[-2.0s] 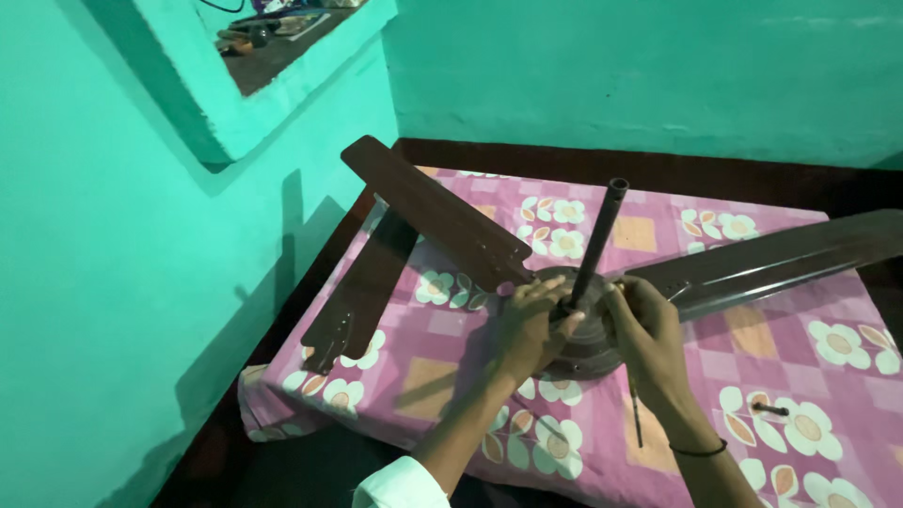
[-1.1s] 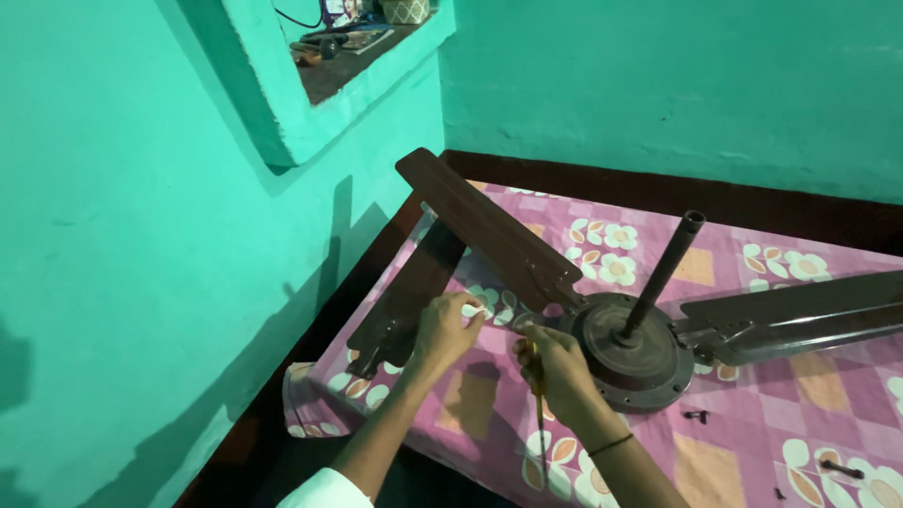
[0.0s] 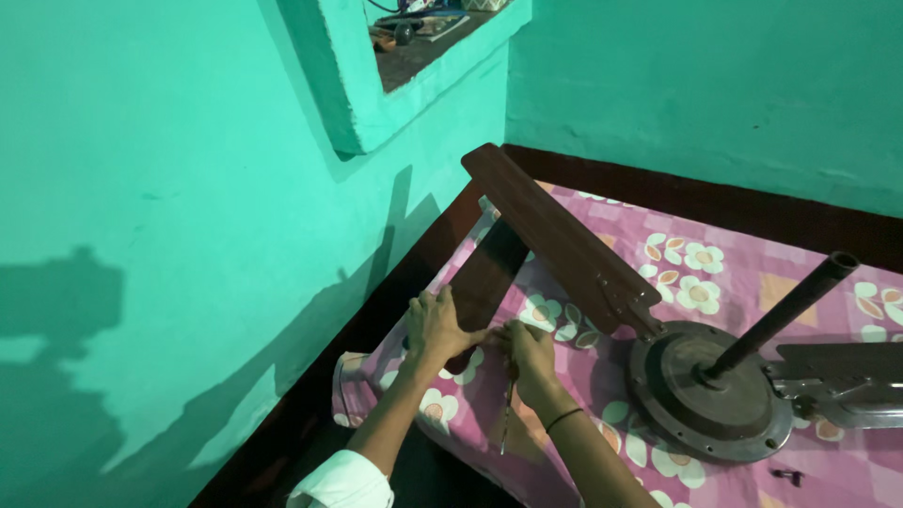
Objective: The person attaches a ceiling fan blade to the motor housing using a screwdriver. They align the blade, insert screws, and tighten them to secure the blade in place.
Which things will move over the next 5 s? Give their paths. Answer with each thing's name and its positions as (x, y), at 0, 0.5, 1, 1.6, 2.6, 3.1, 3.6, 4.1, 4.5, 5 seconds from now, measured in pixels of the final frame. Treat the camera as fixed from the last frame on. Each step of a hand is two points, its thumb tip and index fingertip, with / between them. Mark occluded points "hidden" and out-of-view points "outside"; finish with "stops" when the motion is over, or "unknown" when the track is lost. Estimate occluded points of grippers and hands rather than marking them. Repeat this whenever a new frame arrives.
single brown fan blade: (484, 278) (480, 286) (460, 291) (428, 283) (822, 240) outside outside outside outside outside
yellow-handled screwdriver: (509, 384) (511, 389) (502, 391) (488, 386) (862, 334) outside outside outside outside outside
left hand: (490, 339)/(441, 288) (472, 316)/(427, 305) (445, 313)/(422, 323) (412, 308)/(394, 324) (720, 236)/(663, 249) outside/(843, 285) outside outside/(885, 402) (805, 412)/(794, 409) (765, 400)/(752, 390)
right hand: (514, 322)/(502, 327) (500, 325)/(491, 335) (480, 330)/(477, 333) (458, 317)/(451, 322) (827, 279)/(807, 293) outside outside outside outside outside

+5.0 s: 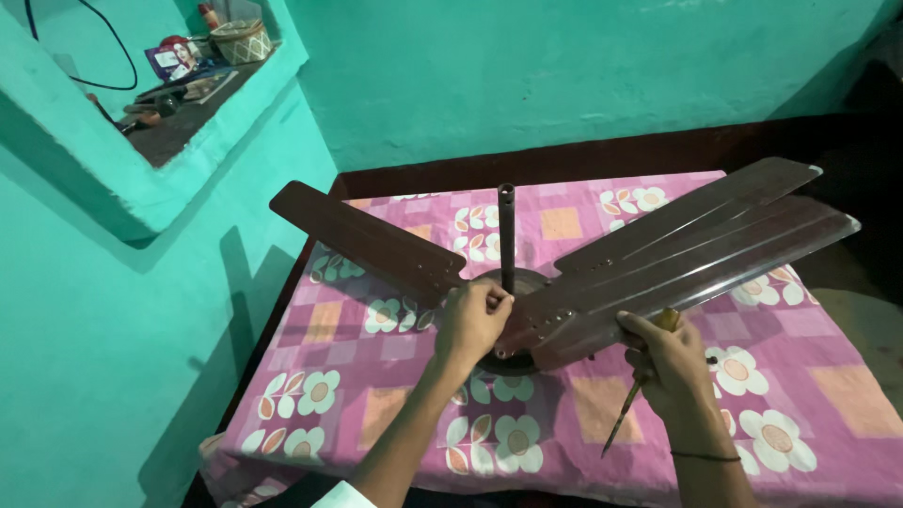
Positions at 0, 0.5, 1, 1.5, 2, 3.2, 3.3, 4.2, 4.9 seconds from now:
single brown fan blade: (684, 274) (716, 268) (725, 270) (726, 267) (713, 249) (665, 262) (665, 266) (650, 276) (665, 308)
ceiling fan motor with downrod and two blades: (509, 320) (511, 320) (513, 319) (515, 312) (516, 298) (508, 281) (508, 281) (499, 279) (499, 278)
yellow-handled screwdriver: (638, 381) (664, 381) (672, 384) (674, 382) (677, 373) (661, 375) (657, 376) (653, 380) (650, 396)
left hand: (509, 299)/(503, 295) (519, 292)/(519, 285) (528, 368)/(515, 292) (546, 342)/(507, 284) (546, 311)/(508, 273) (536, 295)/(494, 265) stops
right hand: (625, 318)/(638, 319) (661, 317)/(675, 330) (670, 320)/(682, 333) (675, 319)/(688, 325) (682, 309)/(698, 318) (673, 314)/(683, 320) (672, 320)/(682, 329) (662, 320)/(670, 328) (660, 341)/(673, 352)

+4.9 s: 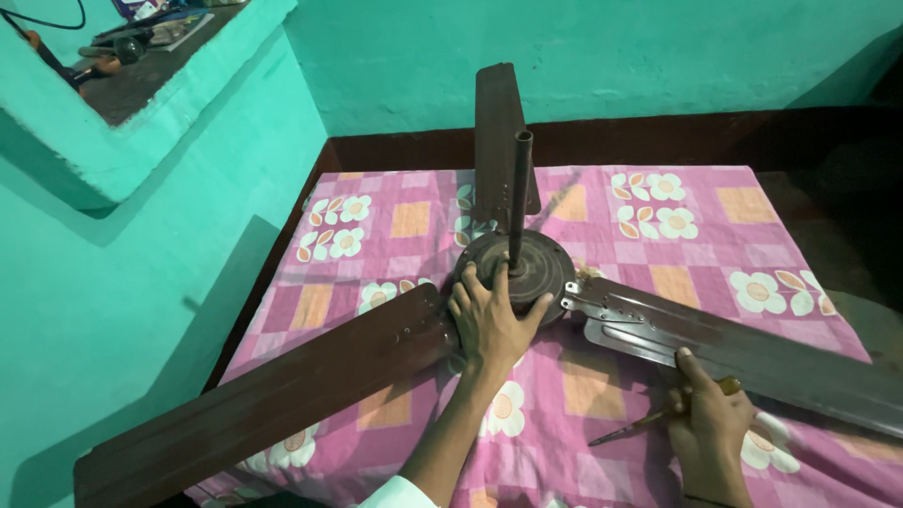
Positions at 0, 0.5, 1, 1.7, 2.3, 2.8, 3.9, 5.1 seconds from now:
single brown fan blade: (748, 357) (800, 388) (800, 388) (800, 388) (800, 388) (800, 388) (773, 384) (730, 394)
yellow-handled screwdriver: (669, 412) (674, 439) (703, 412) (707, 374) (656, 262) (644, 298) (607, 280) (600, 291)
left hand: (549, 297)/(501, 260) (550, 299)/(501, 257) (587, 355)/(571, 334) (584, 363)/(588, 358) (578, 287)/(574, 276) (584, 281)/(577, 262) (609, 346)/(612, 355) (574, 319)/(564, 307)
right hand: (685, 353)/(697, 366) (690, 362)/(683, 376) (702, 320)/(684, 343) (734, 283)/(704, 313) (625, 260)/(624, 263) (594, 275)/(589, 270) (592, 292)/(585, 276) (592, 289)/(583, 282)

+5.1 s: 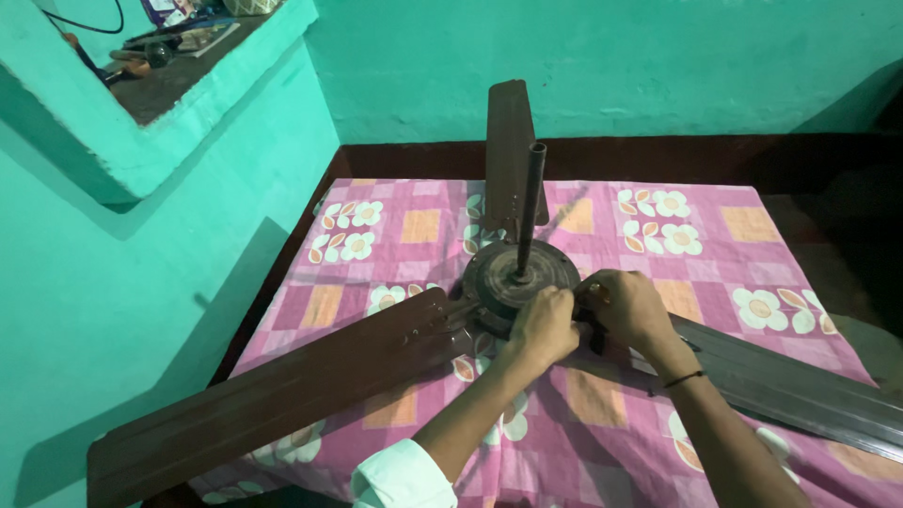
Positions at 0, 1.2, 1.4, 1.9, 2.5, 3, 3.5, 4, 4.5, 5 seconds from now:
yellow-handled screwdriver: (600, 296) (603, 288) (635, 266) (642, 281) (626, 248) (612, 254) (596, 250) (589, 245) (593, 247) (585, 244)
left hand: (575, 323)/(565, 312) (575, 305)/(571, 290) (579, 304)/(575, 291) (579, 295)/(576, 287) stops
right hand: (592, 294)/(584, 287) (589, 298)/(589, 268) (609, 268)/(617, 257) (644, 221)/(649, 240) (642, 235)/(656, 199) (626, 240)/(633, 205) (596, 242)/(597, 205) (591, 230)/(587, 191) (588, 227)/(611, 207) (595, 225)/(608, 205)

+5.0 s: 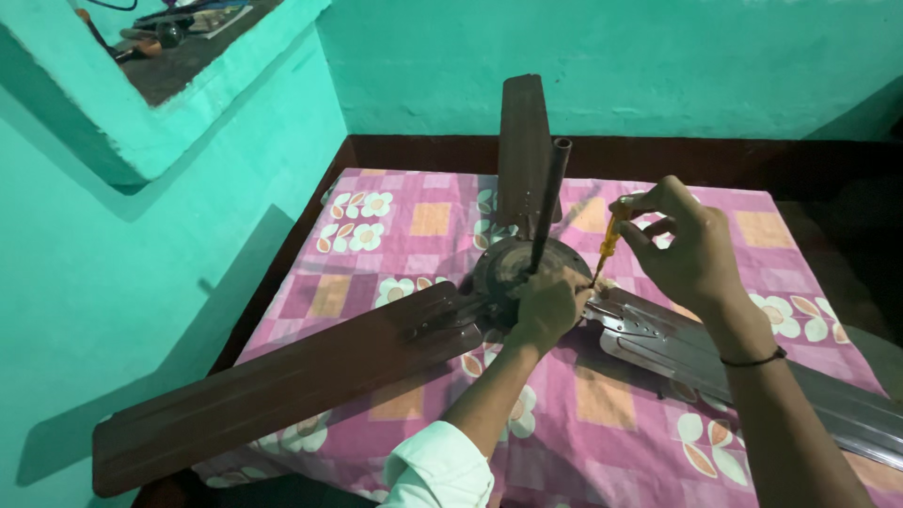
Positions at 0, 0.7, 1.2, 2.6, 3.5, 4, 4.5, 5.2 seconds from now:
right hand: (619, 225)/(634, 205) (616, 222)/(629, 206) (621, 224)/(626, 209) (610, 229)/(630, 221) (604, 213)/(644, 210) (618, 215)/(631, 194) (611, 214)/(623, 205) (622, 213)/(633, 197)

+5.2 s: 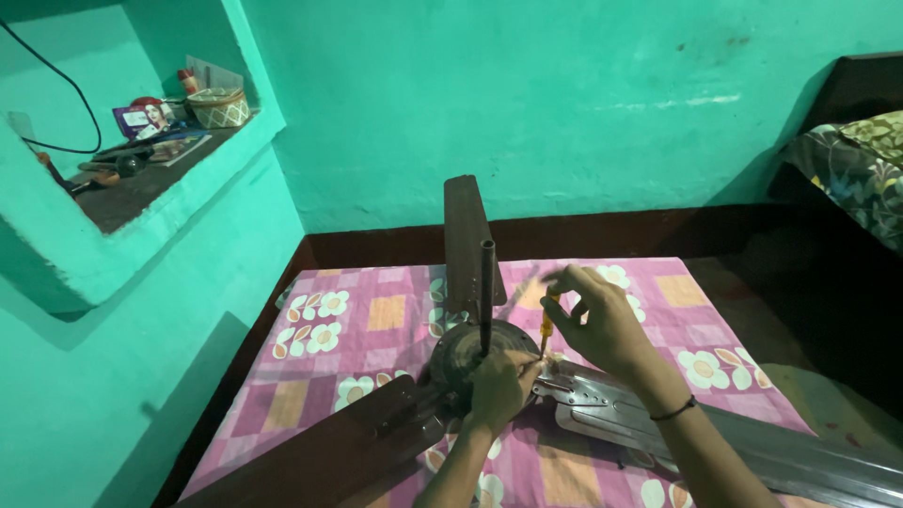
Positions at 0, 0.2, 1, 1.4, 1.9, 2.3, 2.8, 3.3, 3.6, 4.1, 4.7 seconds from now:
right hand: (546, 303)/(552, 289) (534, 306)/(563, 297) (537, 300)/(553, 292) (535, 306)/(550, 294) (532, 310)/(556, 299) stops

